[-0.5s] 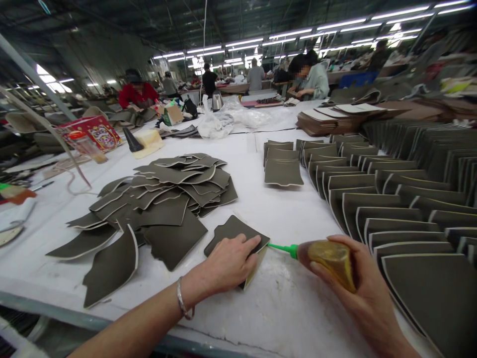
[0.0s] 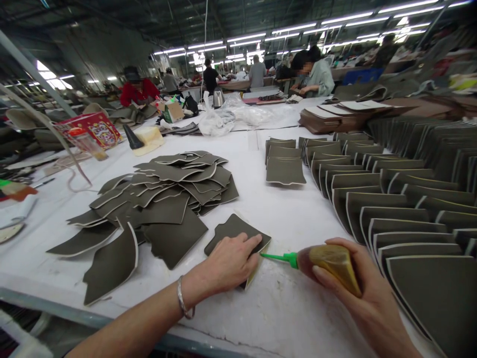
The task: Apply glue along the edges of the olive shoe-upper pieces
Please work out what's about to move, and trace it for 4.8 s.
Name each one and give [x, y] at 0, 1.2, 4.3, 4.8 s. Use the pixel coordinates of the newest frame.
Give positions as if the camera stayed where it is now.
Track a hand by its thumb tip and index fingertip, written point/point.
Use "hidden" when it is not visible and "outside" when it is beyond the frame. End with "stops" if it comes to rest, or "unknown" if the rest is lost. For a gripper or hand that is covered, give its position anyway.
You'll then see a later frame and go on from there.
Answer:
amber glue bottle with green nozzle: [328, 266] [321, 290] hidden [402, 300]
olive shoe-upper piece: [238, 246] [238, 247] [286, 172] [286, 172]
olive shoe-upper piece: [174, 238] [174, 238] [243, 266] [242, 262]
left hand: [256, 253]/[262, 240] [254, 252]/[261, 238] [250, 316]/[251, 296] [251, 297]/[254, 272]
right hand: [317, 261]/[327, 244] [313, 285]/[318, 263] unknown

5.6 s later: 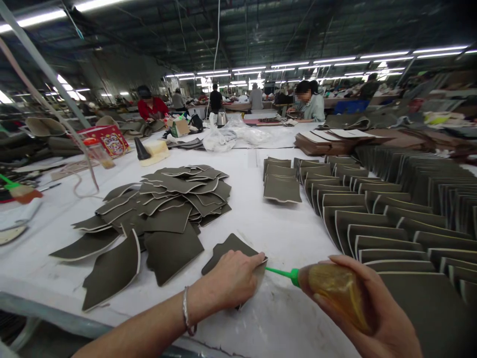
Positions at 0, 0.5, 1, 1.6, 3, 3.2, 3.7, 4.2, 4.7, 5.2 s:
amber glue bottle with green nozzle: [335, 290] [320, 283] [323, 279] [321, 284] [320, 305] [312, 317] [317, 308] [325, 294] [329, 290] [328, 286]
right hand: [323, 293]/[331, 265] [307, 287]/[315, 260] [308, 279]/[320, 256] [310, 281]/[319, 261] [309, 307]/[316, 281] [307, 312]/[311, 285] [311, 303]/[316, 279] [318, 289]/[323, 268] [325, 289]/[324, 267] [322, 281]/[329, 264]

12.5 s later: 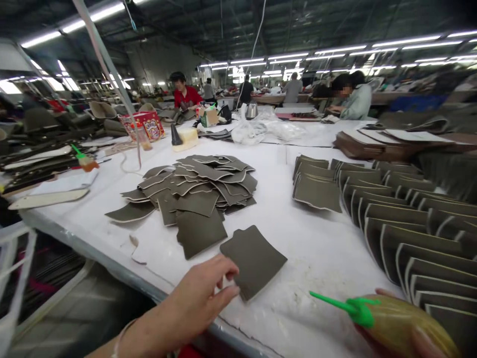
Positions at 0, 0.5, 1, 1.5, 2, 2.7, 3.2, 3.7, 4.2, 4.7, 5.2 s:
amber glue bottle with green nozzle: hidden [403, 338] [388, 311] [344, 281] [344, 280] [346, 274] [346, 275] [336, 295] [339, 299] [336, 309] [343, 299]
olive shoe-upper piece: [253, 261] [253, 255] stops
left hand: [232, 293]/[235, 289] [262, 286]/[263, 271] [261, 260]/[275, 246] [270, 257]/[280, 245] [269, 256]/[281, 255] [272, 257]/[283, 254] [272, 258]/[282, 252] [272, 259]/[283, 250] [272, 260]/[281, 247] stops

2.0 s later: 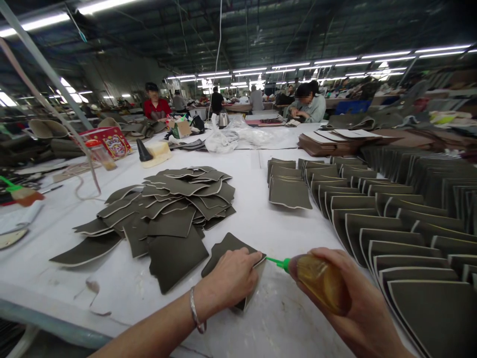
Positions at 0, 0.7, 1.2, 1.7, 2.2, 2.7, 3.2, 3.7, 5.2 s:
amber glue bottle with green nozzle: [319, 279] [320, 272] [320, 273] [315, 297] [318, 299] [317, 311] [321, 298] [321, 281] [319, 293]
right hand: [307, 283]/[312, 257] [306, 273]/[314, 250] [309, 275]/[318, 253] [309, 290]/[312, 266] [309, 301]/[314, 276] [311, 306]/[315, 280] [312, 298]/[318, 274] [313, 281]/[322, 262] [312, 289]/[317, 269]

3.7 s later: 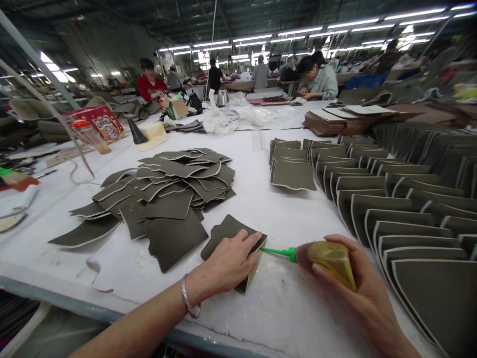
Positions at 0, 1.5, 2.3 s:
amber glue bottle with green nozzle: [325, 262] [322, 273] [349, 270]
left hand: [255, 251]/[263, 236] [255, 251]/[263, 235] [223, 237]/[217, 227]
right hand: [317, 262]/[327, 243] [315, 269]/[320, 249] [357, 261]/[338, 247]

